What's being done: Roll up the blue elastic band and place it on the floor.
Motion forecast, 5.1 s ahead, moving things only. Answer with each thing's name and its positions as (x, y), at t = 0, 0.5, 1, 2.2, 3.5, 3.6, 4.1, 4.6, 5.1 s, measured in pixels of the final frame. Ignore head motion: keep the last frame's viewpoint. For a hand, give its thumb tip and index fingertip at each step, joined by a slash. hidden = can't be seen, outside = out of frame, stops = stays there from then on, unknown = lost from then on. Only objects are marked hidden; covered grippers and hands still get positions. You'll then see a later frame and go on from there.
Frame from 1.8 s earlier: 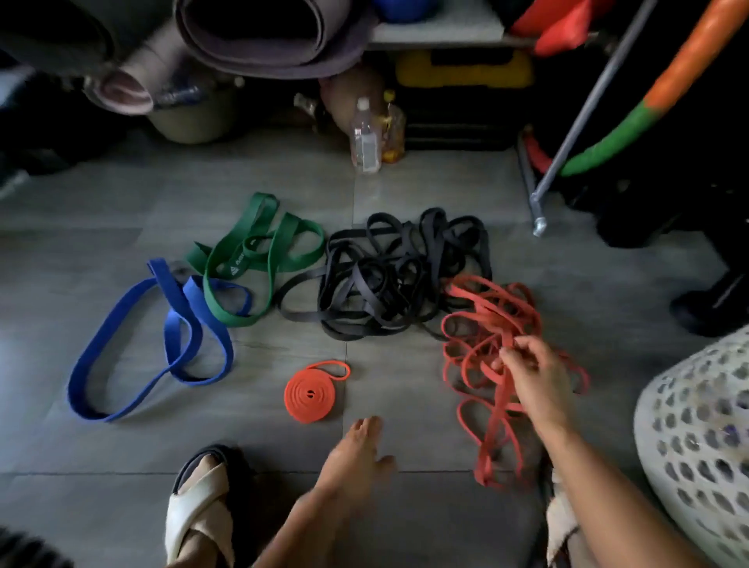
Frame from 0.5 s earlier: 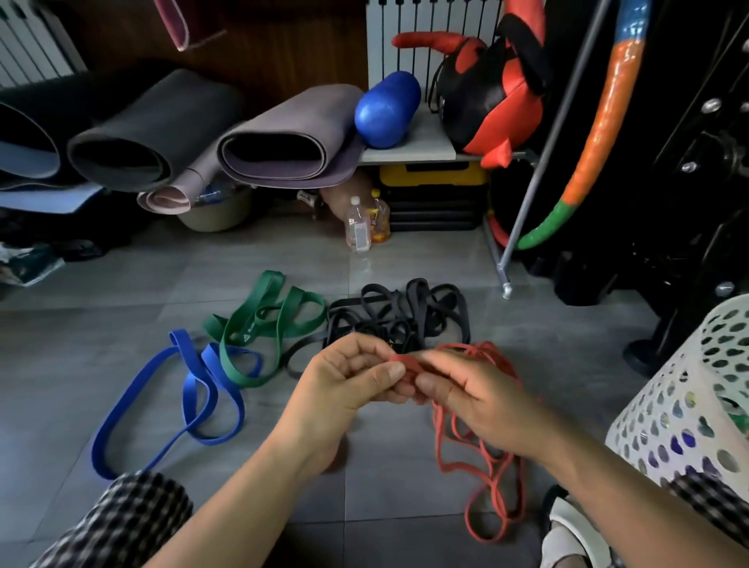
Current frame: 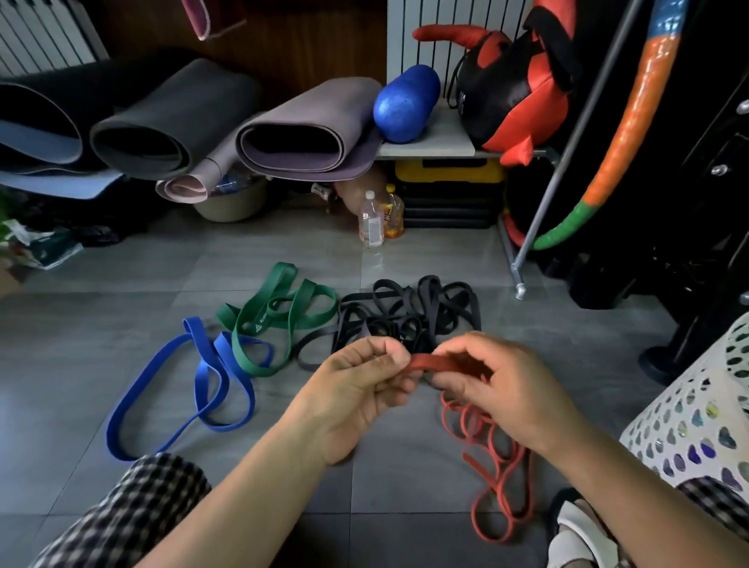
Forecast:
red elastic band: (431, 364) (433, 371) (434, 361) (436, 339) (448, 345) (445, 341) (442, 363) (437, 339) (435, 341)
left hand: (410, 360)/(408, 357) (428, 389)/(438, 371) (434, 373)/(439, 362) (434, 349)/(435, 333) (441, 360)/(445, 341) (444, 352)/(444, 336) (434, 377)/(439, 361) (430, 356)/(426, 348) (433, 354)/(423, 333)
right hand: (423, 376)/(420, 360) (428, 382)/(422, 368) (431, 375)/(422, 360) (443, 349)/(440, 330) (442, 353)/(437, 333) (441, 355)/(434, 329) (428, 374)/(430, 356) (431, 351)/(429, 337) (439, 353)/(433, 329)

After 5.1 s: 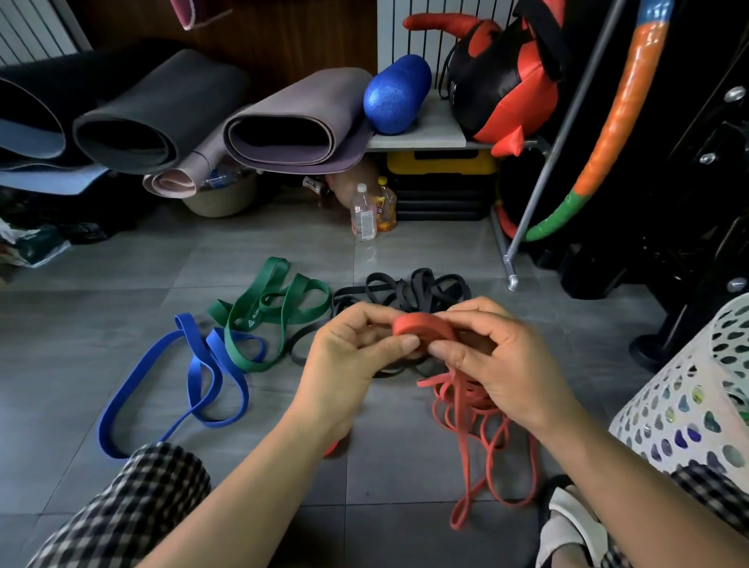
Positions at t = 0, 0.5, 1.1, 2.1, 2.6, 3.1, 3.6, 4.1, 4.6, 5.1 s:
red elastic band: (423, 331) (425, 359) (429, 356) (424, 346) (420, 353) (416, 328) (415, 351) (415, 349) (409, 325) (414, 366)
left hand: (420, 344)/(410, 324) (414, 367)/(426, 346) (415, 366)/(430, 332) (417, 360)/(411, 342) (410, 372)/(417, 339) (402, 343)/(397, 329) (400, 359)/(404, 339) (395, 359)/(396, 326) (391, 335)/(389, 318) (397, 365)/(412, 345)
right hand: (427, 343)/(420, 319) (424, 366)/(427, 352) (430, 361)/(439, 361) (433, 357)/(425, 330) (432, 360)/(429, 352) (433, 344)/(424, 324) (422, 354)/(413, 327) (427, 353)/(419, 347) (427, 340)/(424, 319) (418, 363)/(409, 340)

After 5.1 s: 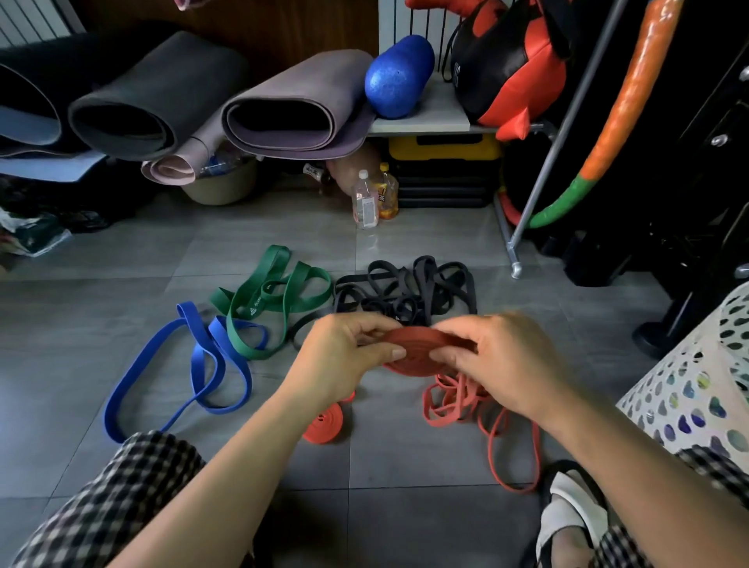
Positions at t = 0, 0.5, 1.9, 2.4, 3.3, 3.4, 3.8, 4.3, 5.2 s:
red elastic band: (418, 351) (413, 306) (419, 323) (396, 287) (423, 366) (423, 370) (423, 369) (409, 321) (408, 334)
left hand: (401, 351)/(416, 330) (391, 314)/(401, 301) (397, 326)/(402, 305) (378, 297)/(388, 283) (413, 367)/(421, 340) (411, 364)/(417, 342) (407, 356)/(417, 343) (380, 317)/(385, 304) (398, 321)/(401, 304)
right hand: (422, 348)/(413, 326) (430, 305)/(429, 289) (441, 324)/(440, 294) (445, 308)/(435, 304) (432, 353)/(429, 336) (430, 355)/(428, 337) (429, 356)/(424, 337) (437, 327)/(432, 317) (443, 328)/(435, 314)

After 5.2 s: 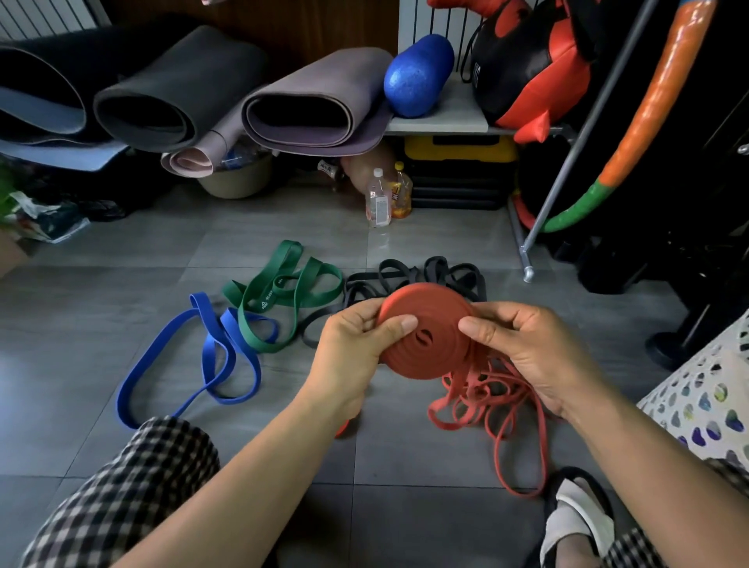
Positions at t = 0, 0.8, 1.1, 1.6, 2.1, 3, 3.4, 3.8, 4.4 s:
red elastic band: (425, 331) (425, 381) (415, 357) (403, 337) (411, 381) (412, 349) (396, 353) (343, 317) (344, 342)
left hand: (416, 319)/(419, 302) (431, 371)/(435, 353) (412, 333)/(416, 321) (386, 309)/(389, 299) (426, 348)/(426, 339) (400, 308)/(405, 302) (401, 307)/(403, 305) (341, 266)/(342, 265) (354, 301)/(352, 293)
right hand: (461, 327)/(453, 313) (426, 370)/(423, 356) (435, 357)/(431, 340) (435, 330)/(432, 316) (430, 358)/(422, 344) (441, 334)/(435, 322) (445, 351)/(433, 326) (481, 349)/(484, 334) (516, 328)/(514, 341)

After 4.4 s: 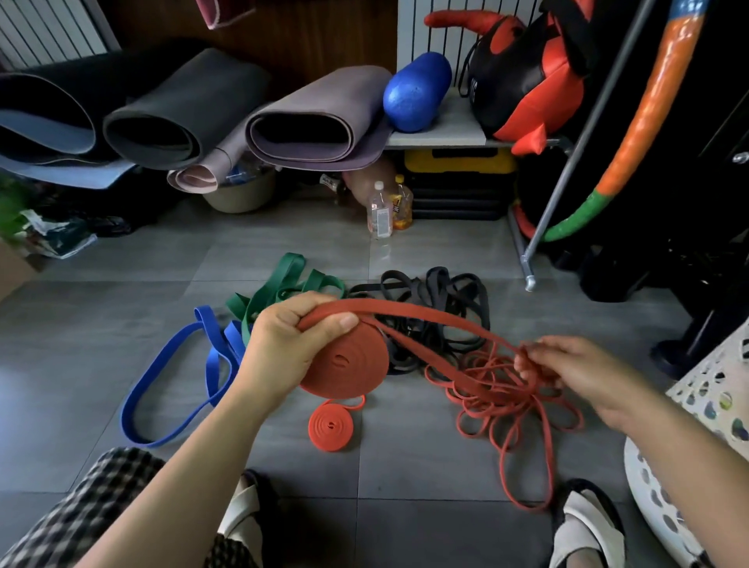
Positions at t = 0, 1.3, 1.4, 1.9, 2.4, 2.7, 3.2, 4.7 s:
red elastic band: (346, 355) (386, 340) (387, 334) (389, 328) (411, 380) (407, 397) (390, 361) (373, 396)
left hand: (355, 314)/(353, 307) (371, 288)/(373, 293) (370, 283)/(373, 289) (359, 280)/(367, 290) (413, 326)/(410, 323) (416, 343)/(416, 345) (365, 311)/(368, 324) (388, 335)/(399, 330)
right hand: (516, 338)/(514, 351) (419, 320)/(409, 323) (424, 318)/(411, 318) (432, 312)/(424, 318) (427, 338)/(417, 342) (419, 345)/(410, 348) (427, 325)/(416, 345) (452, 319)/(429, 304)

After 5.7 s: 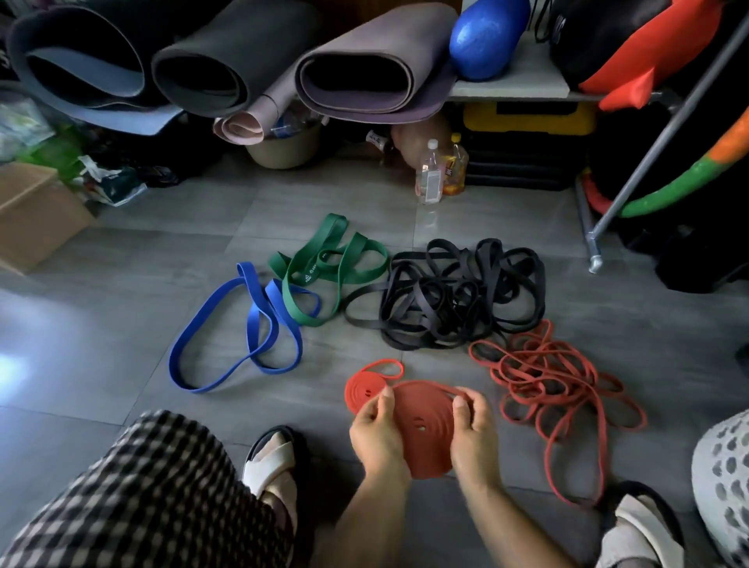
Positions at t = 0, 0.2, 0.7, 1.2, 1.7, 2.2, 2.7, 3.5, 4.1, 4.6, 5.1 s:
red elastic band: (421, 427) (416, 488) (378, 412) (366, 390) stops
left hand: (389, 388)/(399, 391) (382, 450)/(390, 451) (358, 403)/(350, 404) (387, 409)/(345, 381) (384, 418)/(343, 385) (381, 418)/(341, 385) (381, 417)/(341, 384) (373, 402)/(341, 383) (395, 391)/(368, 373) (432, 422)/(409, 406) (443, 404)/(438, 384)
right hand: (456, 398)/(452, 389) (434, 452)/(436, 453) (394, 392)/(396, 387) (382, 370)/(384, 368) (384, 379)/(390, 376) (383, 382)/(391, 376) (386, 376)/(392, 362) (386, 375)/(395, 361) (478, 404)/(488, 389) (524, 386)/(519, 367) (511, 364)/(515, 367)

